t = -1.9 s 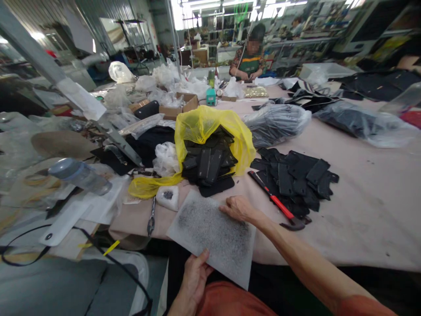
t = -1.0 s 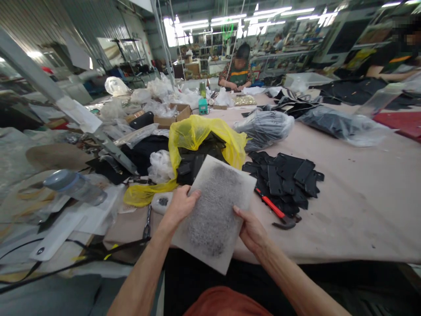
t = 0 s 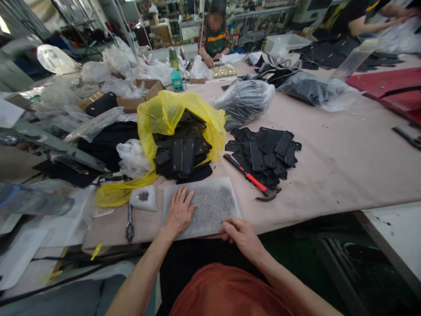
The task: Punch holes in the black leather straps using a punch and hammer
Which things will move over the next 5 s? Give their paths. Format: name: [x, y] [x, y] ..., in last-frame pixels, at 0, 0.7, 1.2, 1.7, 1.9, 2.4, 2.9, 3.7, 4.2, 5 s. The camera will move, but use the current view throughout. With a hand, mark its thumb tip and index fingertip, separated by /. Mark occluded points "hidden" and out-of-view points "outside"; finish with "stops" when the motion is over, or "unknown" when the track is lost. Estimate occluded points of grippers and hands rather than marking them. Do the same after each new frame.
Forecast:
white plastic punching board: [203, 207] [200, 207] [200, 207] [200, 209] [199, 225] [191, 216] [193, 208] [193, 218] [190, 213] [194, 218]
left hand: [193, 206]/[193, 192] [182, 227]/[178, 210] [179, 247]/[170, 229] [180, 239]/[184, 240] [186, 241]/[187, 236] [179, 238]/[176, 227] [170, 219]/[168, 208] [163, 213]/[163, 203] [164, 210]/[162, 201] [169, 213]/[167, 205]
right hand: [224, 222]/[221, 226] [231, 211]/[233, 195] [229, 212]/[231, 196] [208, 192]/[211, 182] [211, 201]/[216, 197] [211, 195]/[211, 193] [214, 190]/[212, 190] [213, 189]/[208, 194] [211, 194]/[207, 194] [212, 197]/[209, 198]

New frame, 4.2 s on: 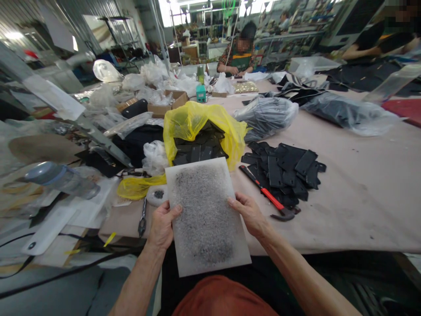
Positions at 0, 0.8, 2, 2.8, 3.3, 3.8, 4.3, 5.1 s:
white plastic punching board: [206, 215] [209, 221] [215, 240] [214, 235] [209, 219] [210, 213] stops
left hand: [183, 208]/[180, 199] [186, 211]/[183, 204] [191, 224]/[190, 223] [194, 221]/[191, 214] [192, 205]/[189, 200] [200, 215]/[194, 200] [207, 217]/[201, 199] [210, 223]/[204, 203]
right hand: [230, 200]/[224, 200] [229, 204]/[225, 205] [227, 219]/[229, 229] [230, 213]/[229, 206] [224, 197]/[227, 194] [219, 214]/[224, 198] [215, 217]/[221, 199] [212, 219]/[210, 201]

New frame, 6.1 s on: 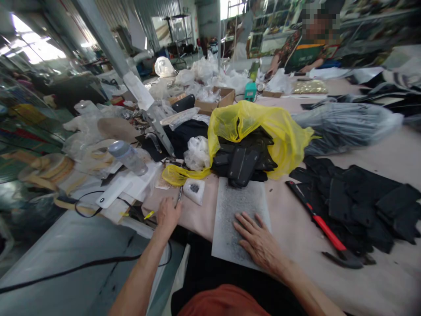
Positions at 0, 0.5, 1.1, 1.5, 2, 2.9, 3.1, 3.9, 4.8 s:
metal hole punch: [179, 197] [176, 207] [213, 189] [227, 189] [231, 191] [228, 194] [230, 193] [225, 201] [224, 199]
black leather strap: [247, 167] [247, 167] [247, 167] [247, 167] [247, 167] [247, 167] [247, 167] [247, 167] [258, 219]
left hand: [181, 202]/[177, 201] [181, 205]/[178, 208] [221, 193]/[218, 190] [237, 196]/[235, 192] [242, 198]/[242, 195] [239, 201]/[238, 198] [239, 201]/[239, 197] [236, 205]/[235, 202] [234, 204]/[233, 201]
right hand: [244, 241]/[234, 225] [254, 227]/[256, 215] [255, 225]/[255, 213] [259, 225]/[258, 212] [261, 225]/[260, 212] [258, 224]/[257, 213] [258, 225]/[257, 212] [262, 206]/[260, 200] [266, 221]/[264, 208]

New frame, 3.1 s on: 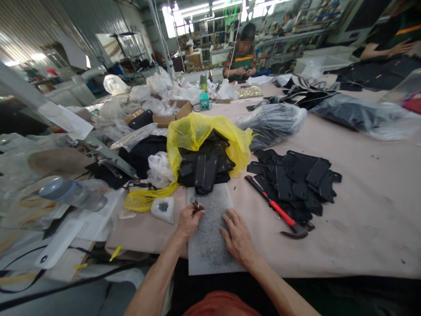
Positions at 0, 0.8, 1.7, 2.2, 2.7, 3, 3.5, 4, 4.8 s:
metal hole punch: [197, 205] [193, 214] [192, 212] [191, 212] [194, 210] [196, 199] [208, 197] [209, 198] [218, 199]
black leather strap: [210, 174] [210, 174] [226, 223] [224, 225] stops
left hand: [204, 211]/[204, 208] [202, 216]/[201, 214] [201, 216]/[200, 212] [201, 215]/[201, 211] [201, 216]/[202, 211] [206, 203]/[207, 201] [215, 202]/[218, 200] [216, 201]/[219, 199] [218, 204]/[222, 202]
right hand: [225, 229]/[222, 217] [225, 210]/[224, 204] [231, 223]/[228, 211] [230, 226]/[230, 214] [229, 226]/[227, 214] [226, 226]/[225, 214] stops

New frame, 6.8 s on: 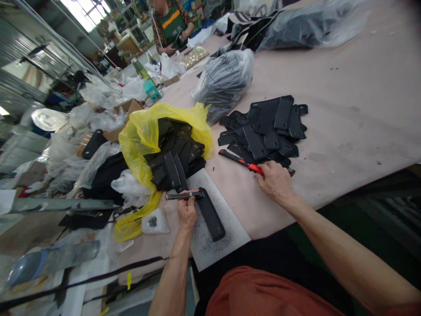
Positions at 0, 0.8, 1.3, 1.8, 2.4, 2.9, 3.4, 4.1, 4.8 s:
metal hole punch: [184, 196] [194, 189] [196, 191] [196, 193] [196, 192] [192, 191] [191, 191] [196, 193] [198, 191]
red and black claw hammer: [254, 168] [253, 168] [274, 155] [249, 203] [252, 205] [247, 202] [254, 202] [230, 172] [208, 195]
left hand: [192, 196]/[191, 193] [199, 195]/[201, 191] [199, 196]/[201, 191] [198, 196]/[200, 192] [198, 197]/[200, 194] [197, 196]/[200, 192] [198, 194]/[200, 191] [198, 196]/[200, 193] [199, 196]/[200, 195]
right hand: [257, 174]/[259, 168] [257, 172]/[257, 168] [254, 166]/[252, 166] [248, 211]/[239, 195] [243, 206]/[247, 211] [240, 204]/[245, 210] [249, 204]/[252, 209] [228, 192]/[235, 196] [210, 204]/[224, 208]

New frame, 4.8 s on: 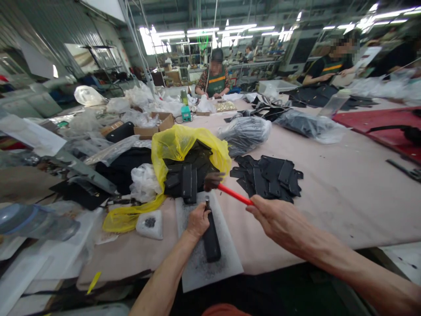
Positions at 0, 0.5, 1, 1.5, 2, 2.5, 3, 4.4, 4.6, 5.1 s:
metal hole punch: [207, 204] [207, 203] [205, 204] [191, 202] [188, 209] [194, 211] [196, 213] [209, 213] stops
red and black claw hammer: [245, 200] [252, 203] [249, 219] [249, 219] [249, 219] [249, 219] [249, 219] [251, 229] [264, 199] [283, 186]
black leather strap: [210, 236] [210, 236] [210, 236] [210, 230] [210, 230] [206, 208] stops
left hand: [207, 209]/[209, 208] [207, 209]/[209, 208] [206, 207]/[209, 205] [198, 207]/[200, 206] [195, 215]/[199, 213] [201, 218]/[204, 216] [204, 218]/[208, 215] [208, 220]/[212, 217] stops
right hand: [249, 205]/[257, 212] [253, 213]/[258, 221] [213, 237]/[212, 217] [208, 242]/[208, 221] [211, 251]/[211, 225] [209, 232]/[209, 206] [214, 227]/[213, 209] [242, 218]/[244, 223] [259, 198]/[257, 206] [259, 209]/[260, 216]

